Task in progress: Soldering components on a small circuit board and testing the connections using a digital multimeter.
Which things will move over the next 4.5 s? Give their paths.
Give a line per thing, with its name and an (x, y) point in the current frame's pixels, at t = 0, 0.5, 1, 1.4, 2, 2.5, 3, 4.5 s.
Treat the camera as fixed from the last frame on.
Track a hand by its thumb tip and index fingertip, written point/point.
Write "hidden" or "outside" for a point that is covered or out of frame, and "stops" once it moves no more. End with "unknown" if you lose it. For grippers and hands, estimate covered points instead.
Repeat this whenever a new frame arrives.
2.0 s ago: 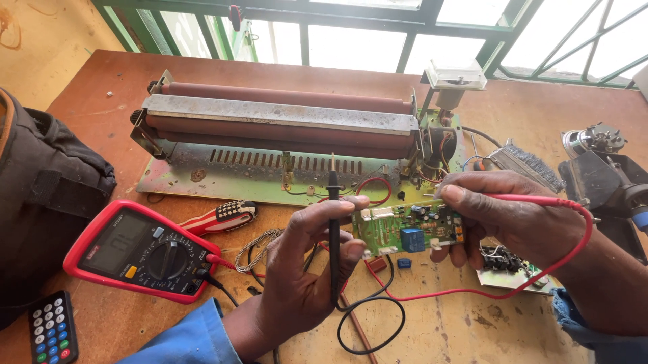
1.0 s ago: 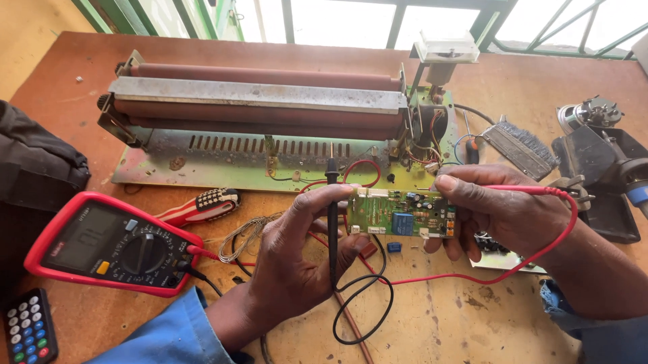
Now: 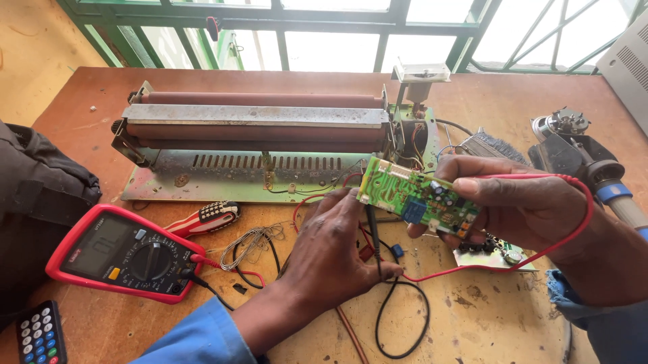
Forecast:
small green circuit board: (418, 198) (436, 186) (411, 219) (405, 233) (404, 236) (419, 205) (397, 247) (417, 233)
black multimeter probe: (372, 227) (348, 208) (248, 237) (272, 227) (175, 187) (356, 290) (300, 252) (334, 291)
red multimeter probe: (506, 177) (535, 174) (488, 212) (470, 224) (474, 228) (490, 212) (462, 230) (488, 227)
left hand: (406, 270)/(376, 188) (337, 213)/(354, 192) (244, 247)/(261, 230) (299, 215)/(278, 209) (150, 219)/(201, 189) (382, 290)/(383, 272) (321, 238)/(335, 234) (355, 284)/(353, 274)
right hand: (461, 186)/(440, 200) (495, 175)/(460, 196) (449, 214)/(433, 223) (438, 227)/(421, 236) (440, 231)/(421, 239) (457, 212)/(437, 214) (436, 242)/(418, 242) (463, 253)/(433, 221)

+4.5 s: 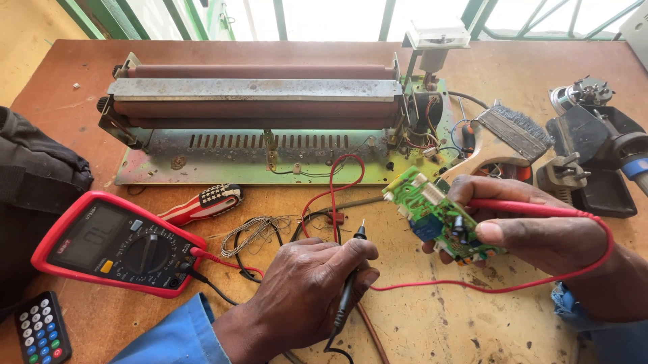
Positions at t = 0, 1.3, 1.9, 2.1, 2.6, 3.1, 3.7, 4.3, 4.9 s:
small green circuit board: (441, 216) (395, 256) stops
black multimeter probe: (350, 278) (347, 275) (346, 289) (347, 291) (349, 277) (344, 286) (347, 296) stops
red multimeter probe: (513, 207) (468, 254) (458, 264) (459, 266) (483, 255) (476, 256) (460, 256) stops
left hand: (372, 271)/(369, 260) (372, 273)/(386, 238) (371, 279)/(392, 245) (371, 279)/(393, 244) (375, 273)/(381, 246) (382, 278)/(387, 257) (384, 283)/(392, 266) stops
right hand: (486, 235)/(451, 202) (414, 277)/(418, 243) (422, 264)/(391, 242) (421, 264)/(390, 241) (431, 249)/(410, 225) (423, 259)/(413, 245) (416, 270)/(408, 256) stops

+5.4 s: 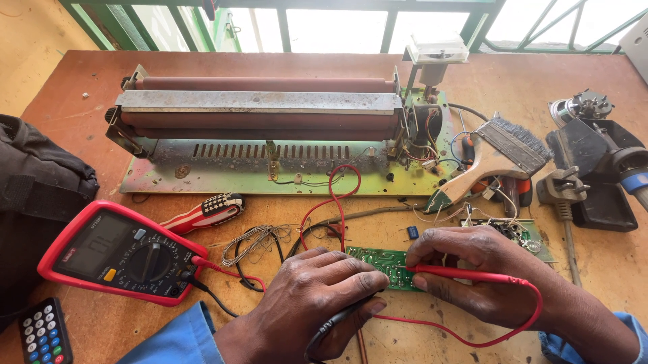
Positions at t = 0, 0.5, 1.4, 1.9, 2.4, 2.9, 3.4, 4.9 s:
small green circuit board: (389, 269) (389, 269) (389, 269) (389, 269) (389, 269) (389, 269) (390, 268) (398, 257)
black multimeter probe: (345, 312) (344, 315) (344, 316) (343, 318) (344, 315) (344, 324) (343, 330) (340, 307)
red multimeter probe: (461, 273) (461, 275) (462, 278) (461, 279) (461, 276) (478, 261) (451, 277) (467, 270)
left hand: (381, 301)/(387, 286) (382, 301)/(388, 286) (380, 300)/(385, 288) (382, 300)/(385, 288) (381, 299)/(387, 285) (385, 309)/(389, 289) (384, 311)/(386, 287) (374, 290)/(374, 269)
right hand: (412, 281)/(411, 273) (412, 283)/(411, 273) (412, 285)/(410, 274) (411, 284)/(408, 275) (411, 283)/(408, 274) (424, 265)/(408, 254) (395, 298)/(388, 251) (404, 271)/(410, 240)

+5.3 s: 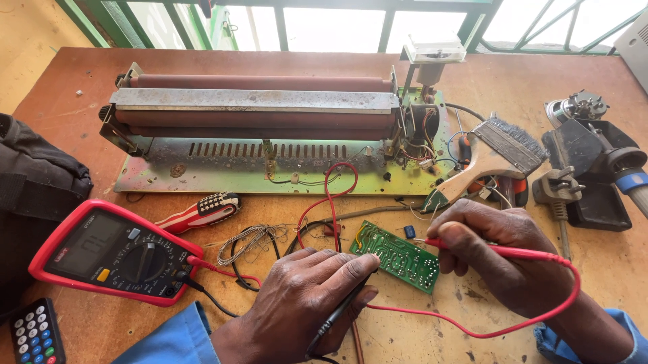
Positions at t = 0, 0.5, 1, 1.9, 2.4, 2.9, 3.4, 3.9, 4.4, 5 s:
red multimeter probe: (491, 250) (471, 260) (467, 259) (466, 260) (461, 260) (456, 257) stops
left hand: (372, 288)/(376, 264) (376, 291)/(384, 264) (376, 293)/(385, 266) (381, 298)/(390, 270) (379, 299)/(393, 268) (376, 299)/(393, 267) (373, 301)/(393, 267) (376, 299)/(392, 266) (370, 297)/(390, 265) (366, 295)/(391, 266)
right hand: (445, 231)/(428, 243) (415, 254)/(414, 254) (412, 257)/(411, 252) (416, 266)/(413, 254) (414, 263)/(409, 252) (412, 263)/(405, 248) (409, 264)/(401, 253) stops

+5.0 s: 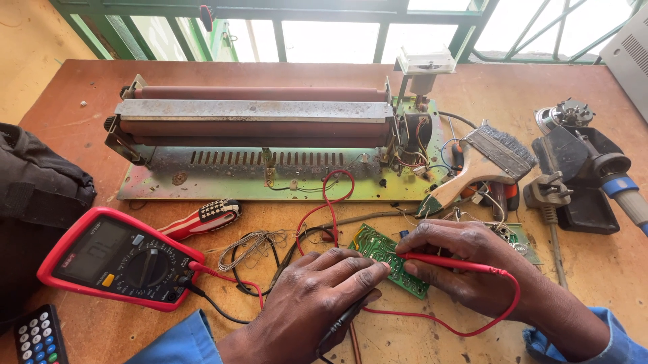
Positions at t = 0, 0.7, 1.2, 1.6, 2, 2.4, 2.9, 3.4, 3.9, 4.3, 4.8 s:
small green circuit board: (391, 261) (398, 263) (396, 262) (404, 257) (438, 221) (402, 259) (389, 259) stops
black multimeter probe: (350, 310) (356, 317) (380, 320) (339, 299) (357, 307) (325, 288) (348, 310) (365, 317) stops
red multimeter probe: (446, 262) (473, 260) (439, 268) (451, 255) (498, 213) (440, 260) (502, 246) (466, 309) (468, 293) stops
left hand: (364, 298)/(387, 269) (386, 306)/(390, 276) (395, 335)/(411, 305) (359, 282)/(365, 257) (377, 314)/(387, 273) (346, 271)/(352, 255) (376, 305)/(382, 265) (390, 319)/(400, 284) (389, 308)/(395, 274) stops
right hand: (406, 267)/(401, 257) (422, 251)/(407, 242) (394, 287)/(397, 248) (407, 275)/(407, 242) (457, 239)/(454, 214) (398, 284)/(411, 254) (500, 243)/(452, 210) (433, 305)/(411, 274) (422, 286)/(417, 264) (420, 284)/(414, 266) (421, 285)/(414, 268)

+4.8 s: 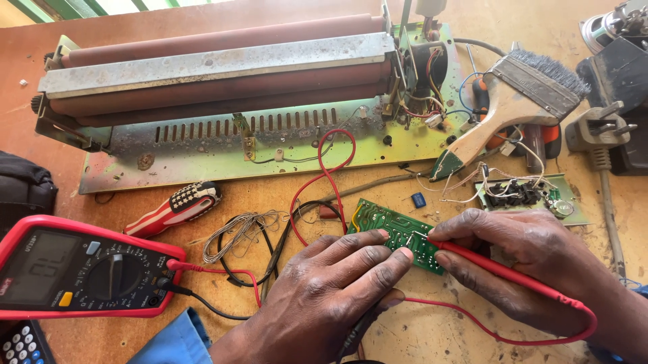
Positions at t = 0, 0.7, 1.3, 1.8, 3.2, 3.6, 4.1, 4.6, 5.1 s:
black multimeter probe: (372, 312) (374, 312) (376, 314) (376, 316) (380, 315) (379, 319) (379, 322) (333, 312) (338, 295)
red multimeter probe: (499, 270) (495, 272) (494, 274) (493, 275) (491, 276) (491, 275) (492, 276) (524, 252) (474, 246)
left hand: (401, 297)/(411, 257) (405, 296)/(414, 256) (407, 298)/(416, 259) (408, 300)/(416, 258) (414, 303)/(416, 257) (412, 305)/(416, 258) (409, 305)/(415, 259) (365, 298)/(366, 257) (366, 264)/(366, 235)
right hand: (440, 262)/(431, 242) (436, 261)/(432, 245) (436, 264)/(433, 246) (435, 265)/(432, 247) (433, 263)/(431, 249) (433, 263)/(431, 250) (435, 262)/(431, 250) (462, 235)/(458, 211) (444, 252)/(414, 212)

